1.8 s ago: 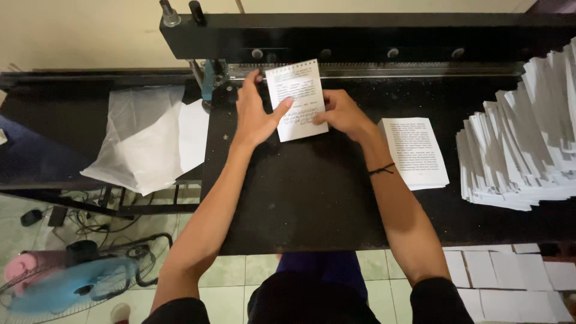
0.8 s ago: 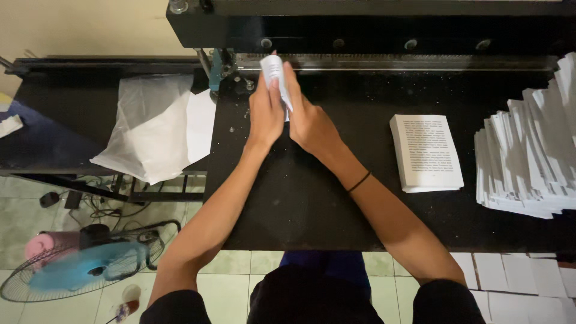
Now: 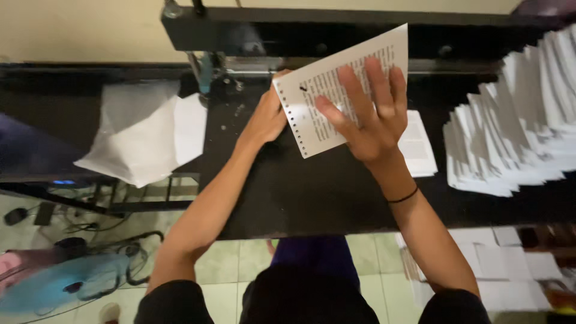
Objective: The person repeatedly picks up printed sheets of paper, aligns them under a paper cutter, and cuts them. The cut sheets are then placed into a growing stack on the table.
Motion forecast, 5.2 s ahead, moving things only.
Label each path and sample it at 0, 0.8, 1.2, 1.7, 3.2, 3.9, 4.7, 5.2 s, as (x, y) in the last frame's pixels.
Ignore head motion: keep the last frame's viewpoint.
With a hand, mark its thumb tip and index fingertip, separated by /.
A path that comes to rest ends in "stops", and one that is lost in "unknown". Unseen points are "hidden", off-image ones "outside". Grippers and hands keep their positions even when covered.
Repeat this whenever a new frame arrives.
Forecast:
bundle of printed sheets: (344, 90) (553, 167) (440, 169) (403, 176) (386, 170) (410, 165) outside outside
left hand: (286, 91)/(291, 67) (325, 125)/(331, 111) (359, 164)/(378, 154) (355, 173)/(368, 167) (360, 165)/(359, 172) (351, 151)/(356, 152) (345, 148)/(342, 145) (345, 152)/(347, 146)
right hand: (316, 97)/(321, 97) (480, 158)/(459, 166) (409, 170)/(394, 170) (385, 181)/(364, 176) (380, 181)/(358, 171) (394, 183)/(378, 164) outside outside

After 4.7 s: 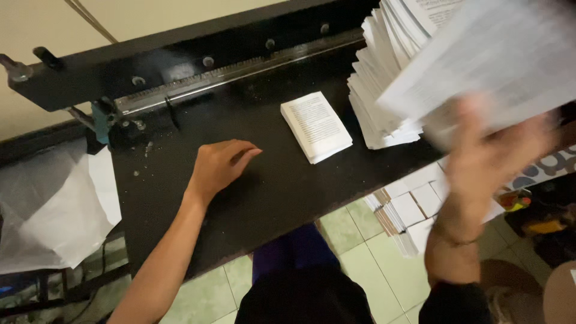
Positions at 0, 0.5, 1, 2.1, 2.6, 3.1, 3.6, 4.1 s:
bundle of printed sheets: (481, 72) (434, 16) (437, 12) stops
bundle of printed sheets: (318, 125) (318, 125) (318, 125) (283, 110) (229, 117) (229, 120) (205, 122) (194, 107)
left hand: (258, 153)/(255, 150) (260, 157)/(261, 149) (257, 153)/(259, 148) (253, 145)/(233, 111) (222, 130)/(207, 119) (216, 133)/(206, 119) (188, 120)/(158, 105) (197, 134)/(194, 129)
right hand: (473, 94)/(480, 87) (427, 10)/(430, 36) unknown

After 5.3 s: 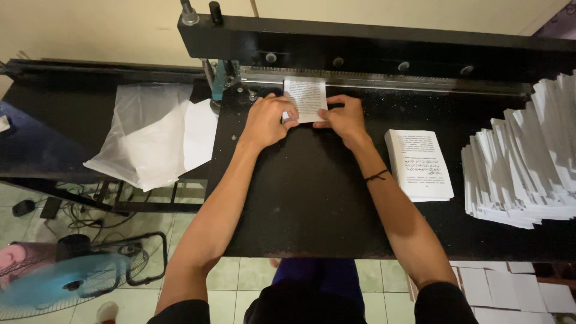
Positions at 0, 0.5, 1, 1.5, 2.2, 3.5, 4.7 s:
bundle of printed sheets: (305, 99) (305, 99) (307, 110) (304, 105) outside outside outside
bundle of printed sheets: (420, 164) (420, 164) (420, 164) (420, 164) (420, 164) (424, 153) (310, 114)
left hand: (296, 126)/(293, 122) (296, 126)/(293, 122) (304, 117)/(291, 89) (296, 101)/(296, 84) (343, 140)/(348, 125) (342, 138)/(341, 124) (309, 123)/(295, 101)
right hand: (319, 111)/(327, 99) (319, 112)/(326, 99) (317, 121)/(319, 111) (301, 115)/(310, 96) outside (440, 169)/(453, 168) (321, 124)/(331, 110)

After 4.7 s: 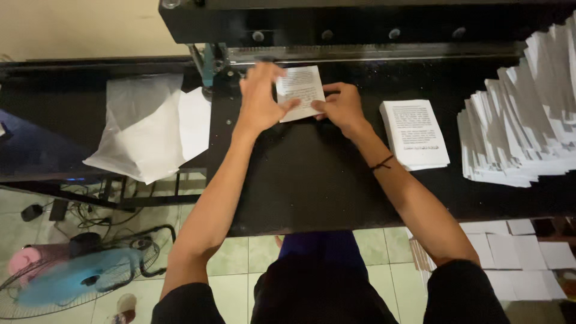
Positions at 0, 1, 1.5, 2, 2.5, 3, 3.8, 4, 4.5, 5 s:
bundle of printed sheets: (301, 93) (296, 77) (296, 77) (296, 78) (297, 83) (382, 63) outside outside outside hidden
bundle of printed sheets: (416, 132) (416, 132) (416, 132) (416, 132) (416, 132) (416, 132) (416, 132) (416, 132) (421, 128) (412, 118)
left hand: (299, 102)/(283, 79) (288, 103)/(285, 96) (286, 104)/(285, 94) (293, 106)/(286, 88) (291, 77)/(287, 68) (300, 77)/(309, 63) (316, 98)/(318, 85) (317, 99)/(317, 85) (319, 101)/(317, 87) (314, 104)/(313, 86)
right hand: (312, 101)/(322, 87) (309, 92)/(316, 75) (310, 93)/(316, 74) (308, 92)/(316, 83) (296, 98)/(298, 84) (394, 85)/(415, 46) (457, 132)/(465, 129) (432, 135)/(451, 131) (430, 136)/(447, 134) (429, 129)/(440, 127)

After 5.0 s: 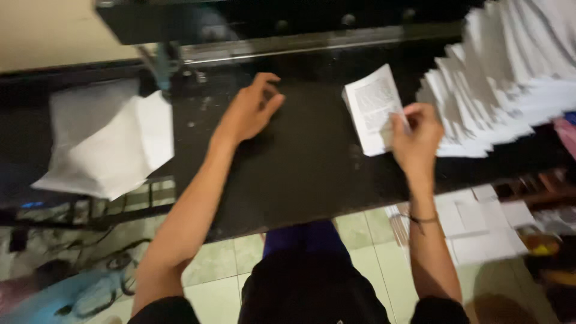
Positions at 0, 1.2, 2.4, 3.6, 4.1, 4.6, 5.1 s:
bundle of printed sheets: (376, 106) (276, 74) (260, 69) (262, 70) stops
left hand: (282, 100)/(279, 82) (275, 100)/(263, 80) (260, 100)/(256, 95) (260, 101)/(256, 96) (261, 102)/(256, 97) (263, 100)/(257, 94) (261, 70)/(249, 56)
right hand: (396, 116)/(406, 113) (293, 97)/(301, 81) (278, 81)/(284, 68) (278, 82)/(284, 68) (278, 82)/(284, 69) (278, 82)/(286, 69) (275, 100)/(268, 77)

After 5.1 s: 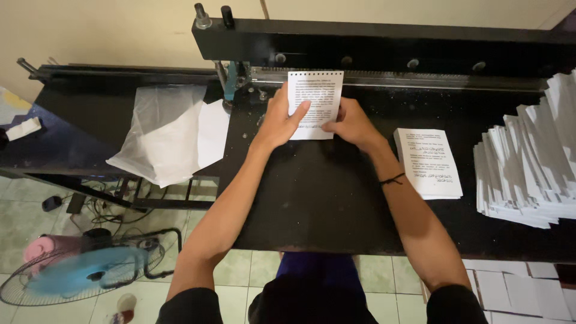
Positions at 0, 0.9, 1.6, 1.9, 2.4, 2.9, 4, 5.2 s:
bundle of printed sheets: (314, 104) outside hidden hidden hidden hidden hidden hidden
bundle of printed sheets: (429, 162) (429, 162) (429, 162) (428, 162) (421, 145) (337, 118) (314, 98) (314, 97)
left hand: (313, 100)/(304, 86) (327, 115)/(330, 105) (321, 113)/(324, 107) (322, 115)/(325, 107) (338, 136)/(336, 114) (326, 128)/(322, 113) (311, 130)/(309, 119) (301, 123)/(302, 116)
right hand: (320, 128)/(317, 105) outside (442, 169)/(459, 162) (441, 167)/(459, 166) (436, 155)/(451, 157) (342, 127)/(346, 118) (323, 108)/(337, 96) (326, 115)/(332, 94)

